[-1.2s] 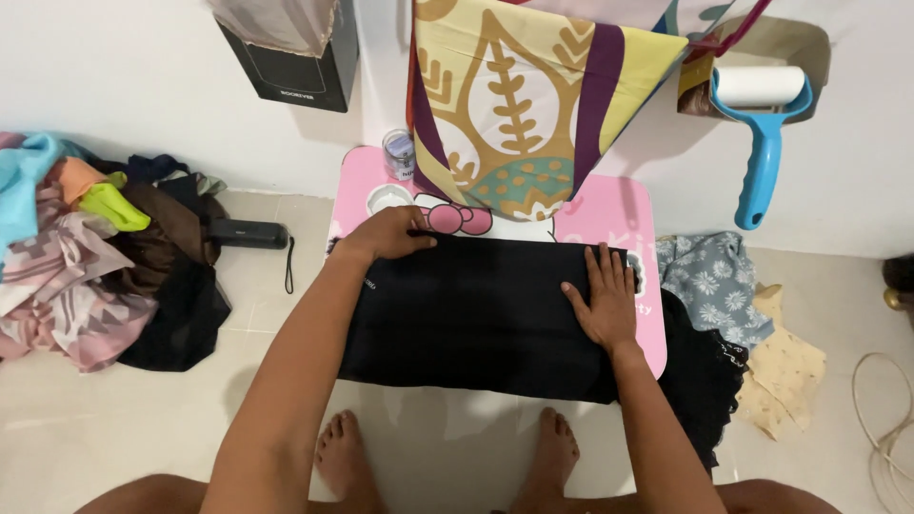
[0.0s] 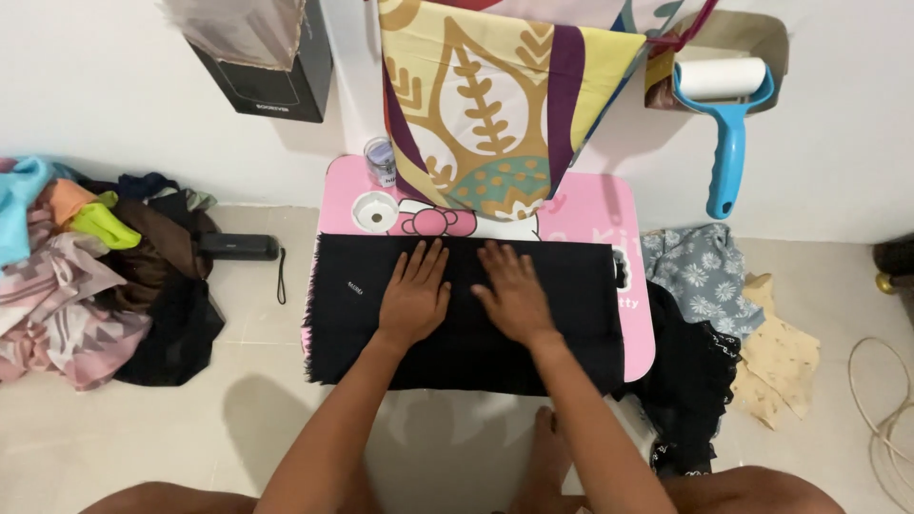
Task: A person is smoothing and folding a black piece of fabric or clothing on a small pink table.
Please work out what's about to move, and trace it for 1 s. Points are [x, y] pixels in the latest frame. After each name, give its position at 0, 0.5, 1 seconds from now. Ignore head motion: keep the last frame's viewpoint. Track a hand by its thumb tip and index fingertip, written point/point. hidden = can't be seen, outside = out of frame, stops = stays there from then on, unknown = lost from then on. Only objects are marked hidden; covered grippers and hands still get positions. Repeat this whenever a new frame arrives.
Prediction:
left hand: [445, 282]/[446, 248] [371, 267]/[357, 235] [356, 266]/[340, 236]
right hand: [478, 289]/[484, 251] [548, 276]/[569, 242] [561, 273]/[580, 246]

